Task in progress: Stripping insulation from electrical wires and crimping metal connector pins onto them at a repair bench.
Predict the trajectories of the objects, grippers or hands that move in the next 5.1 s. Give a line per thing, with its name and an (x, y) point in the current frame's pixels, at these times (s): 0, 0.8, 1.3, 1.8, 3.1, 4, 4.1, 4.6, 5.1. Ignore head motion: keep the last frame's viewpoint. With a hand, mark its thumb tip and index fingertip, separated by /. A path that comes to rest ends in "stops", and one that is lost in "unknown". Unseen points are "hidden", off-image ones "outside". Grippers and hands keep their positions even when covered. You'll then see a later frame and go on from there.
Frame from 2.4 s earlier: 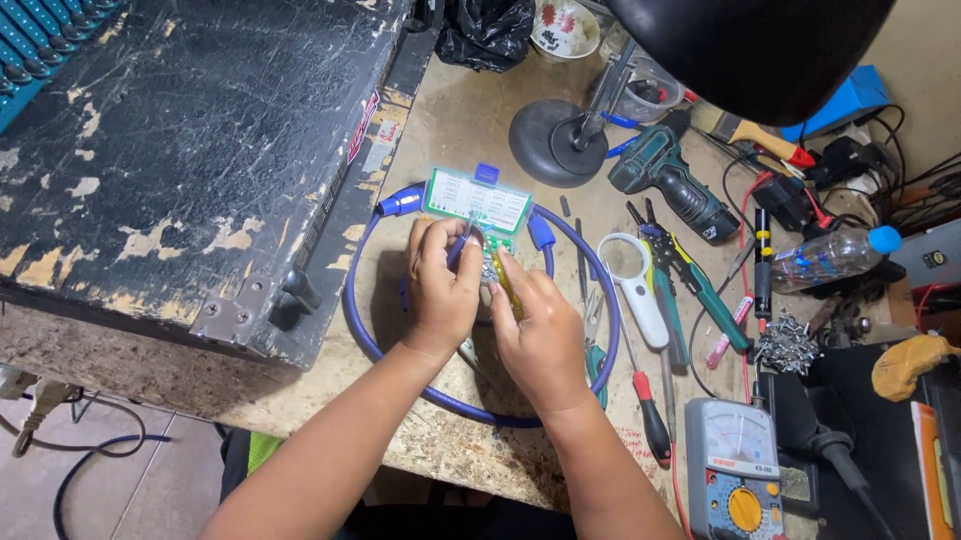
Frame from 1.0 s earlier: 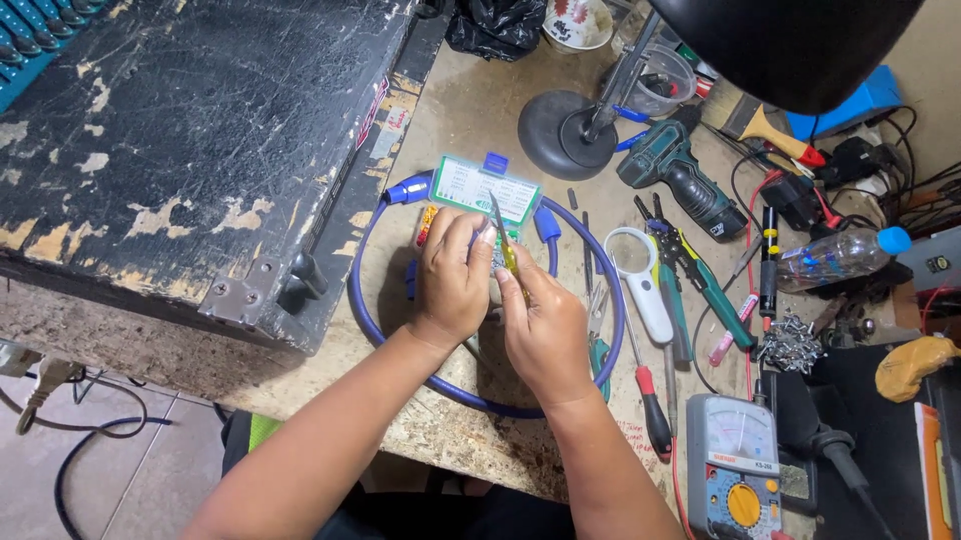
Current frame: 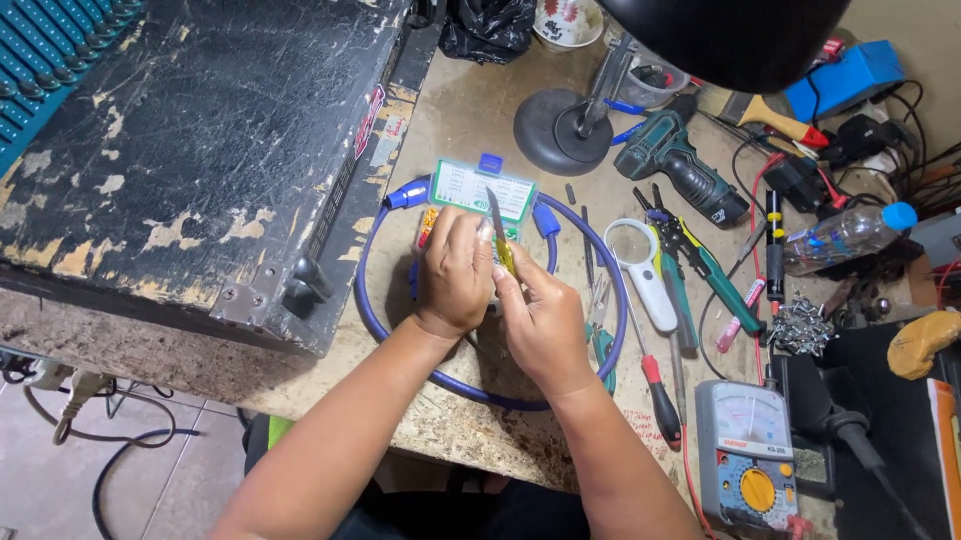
yellow utility knife: (503, 246) (503, 249) (501, 250) (597, 229) (577, 234) stops
left hand: (482, 228)/(487, 230) (482, 227)/(478, 237) (479, 227)/(476, 242) (497, 234)/(494, 259) (509, 265)/(503, 278) (504, 260)/(501, 274) (501, 258)/(501, 270) (491, 248)/(493, 264) (492, 252)/(496, 269)
right hand: (502, 269)/(502, 238) (499, 268)/(498, 238) (501, 272)/(497, 241) (572, 245)/(577, 222) (518, 262)/(537, 286) (526, 254)/(515, 279) (526, 254)/(516, 280) (512, 269)/(522, 231) (510, 254)/(496, 265)

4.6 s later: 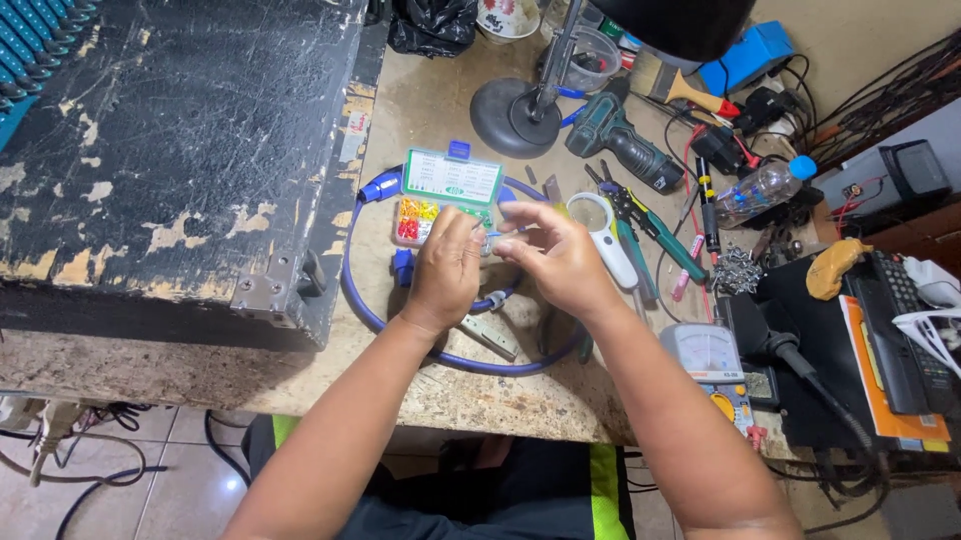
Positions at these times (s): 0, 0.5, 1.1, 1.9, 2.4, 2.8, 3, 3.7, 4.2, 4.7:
left hand: (478, 226)/(480, 242) (479, 230)/(482, 246) (476, 227)/(479, 245) (453, 232)/(441, 233) (442, 246)/(416, 234) (439, 246)/(415, 236) (438, 248)/(418, 236) (440, 245)/(420, 234) (439, 246)/(420, 233) (446, 244)/(434, 232)
right hand: (499, 244)/(503, 208) (496, 229)/(484, 242) (494, 230)/(488, 232) (535, 210)/(538, 199) (461, 210)/(455, 211) (449, 211)/(450, 207) (448, 211)/(449, 209) (453, 209)/(451, 207) (459, 207)/(453, 204) (482, 203)/(473, 210)

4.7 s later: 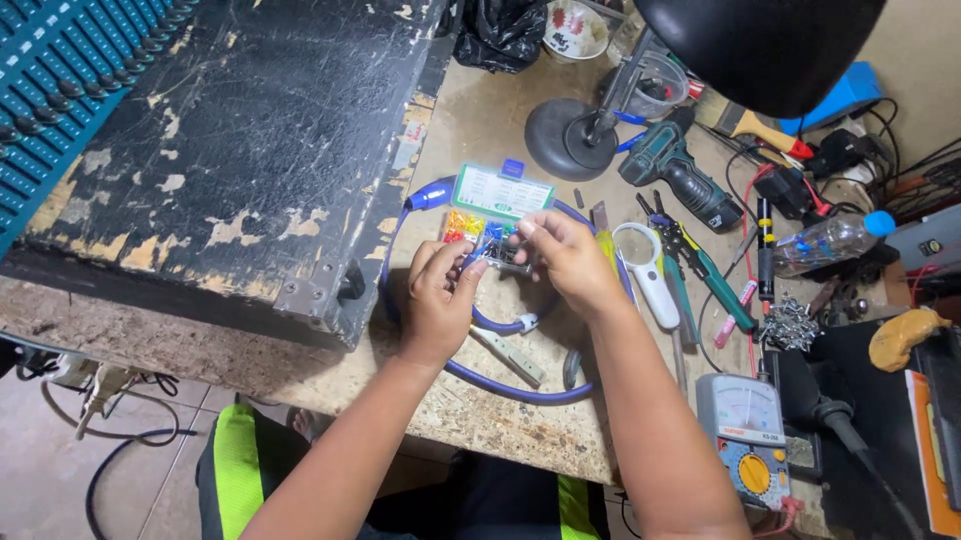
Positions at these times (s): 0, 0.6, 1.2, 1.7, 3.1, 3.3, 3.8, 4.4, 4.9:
small blue ferrule pin: (520, 229) (529, 253) (519, 254) (516, 259) (508, 260) (504, 261) (508, 260) (503, 262) (500, 265)
left hand: (483, 262)/(473, 248) (504, 256)/(507, 248) (507, 257)/(510, 249) (509, 264)/(513, 253) (513, 267)/(512, 256) (510, 266)/(507, 258) (512, 271)/(508, 260) (508, 270)/(505, 261) (508, 273)/(502, 266)
right hand: (525, 224)/(515, 230) (546, 245)/(532, 252) (533, 254)/(529, 238) (523, 264)/(521, 255) (516, 262)/(514, 251) (507, 267)/(512, 255) (517, 261)/(516, 246) (509, 269)/(514, 256) (506, 270)/(509, 259)

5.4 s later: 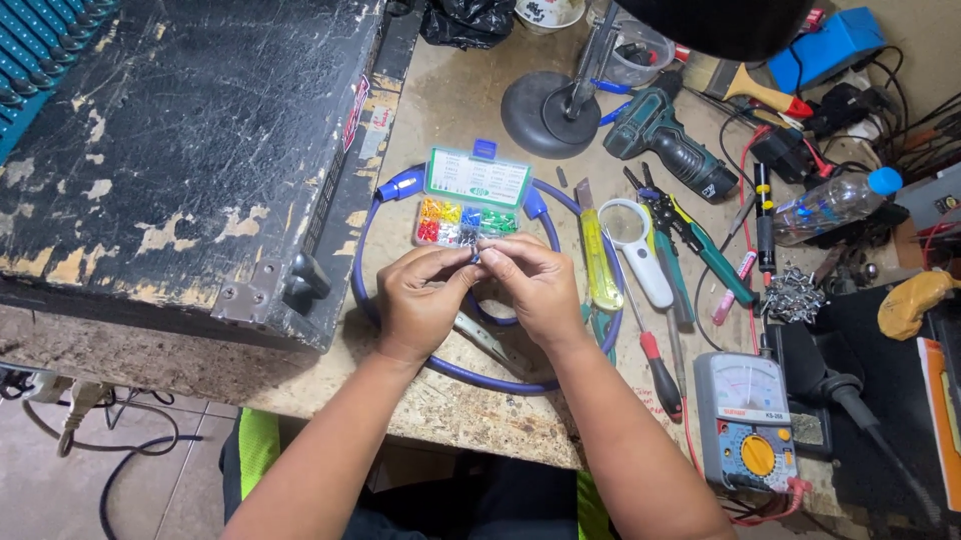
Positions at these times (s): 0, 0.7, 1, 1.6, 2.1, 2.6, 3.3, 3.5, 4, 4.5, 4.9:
green-handled crimping pliers: (682, 245) (682, 245) (674, 251) (712, 237) (625, 338) (605, 336) (591, 314) stops
small blue ferrule pin: (475, 253) (475, 245) (502, 234) (556, 212) (591, 264) (586, 260) (562, 238) stops
left hand: (482, 262)/(476, 252) (484, 266)/(470, 245) (487, 255)/(477, 237) (550, 223)/(553, 212) (582, 278)/(585, 249) (578, 261)/(589, 241) (552, 229)/(569, 231) (557, 231)/(576, 240) (565, 235)/(585, 244) stops
right hand: (488, 251)/(484, 242) (588, 222)/(596, 192) (681, 241)/(693, 238) (696, 262)/(703, 252) (611, 366)/(618, 342) (605, 373)/(583, 348) (580, 353)/(624, 283) (578, 348)/(622, 277) (581, 351)/(622, 280) (591, 349)/(624, 276) (590, 349)/(624, 276)

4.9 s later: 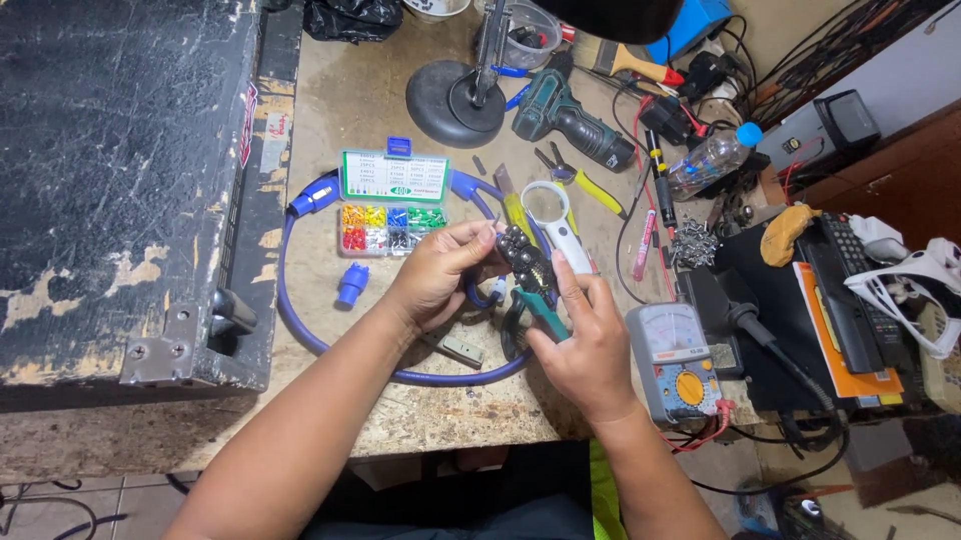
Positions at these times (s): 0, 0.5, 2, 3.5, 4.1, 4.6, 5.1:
green-handled crimping pliers: (536, 289) (537, 285) (551, 285) (564, 291) (554, 290) (547, 260) (625, 259)
small blue ferrule pin: (499, 225) (502, 226) (502, 235) (523, 255) (504, 234) (504, 231) hidden
left hand: (496, 224)/(515, 226) (495, 228)/(511, 224) (499, 238)/(507, 233) (518, 264)/(521, 251) (502, 242)/(501, 229) (501, 236)/(502, 217) (514, 260)/(506, 251)
right hand: (537, 327)/(558, 252) (539, 326)/(553, 251) (557, 309)/(576, 248) (574, 327)/(557, 268) (567, 340)/(572, 257) (526, 277)/(552, 235) (515, 251)/(508, 242)

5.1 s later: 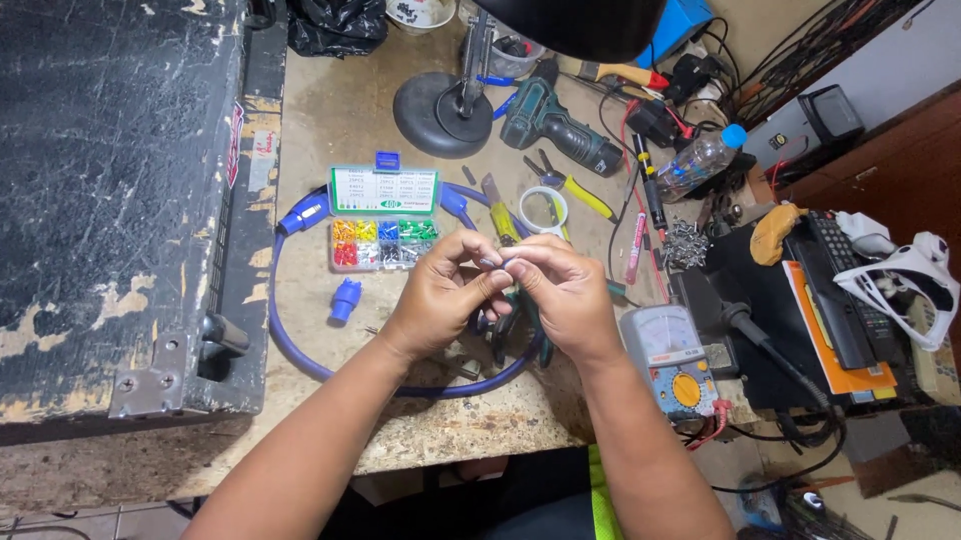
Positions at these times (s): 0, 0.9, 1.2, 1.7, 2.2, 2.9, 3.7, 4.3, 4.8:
right hand: (508, 262)/(500, 253) (513, 269)/(507, 262) (515, 271)/(513, 271) (508, 270)/(500, 270) (510, 275)/(509, 271) (504, 271)/(501, 266) (508, 271)/(515, 250) (516, 276)/(518, 240) (507, 264)/(509, 259)

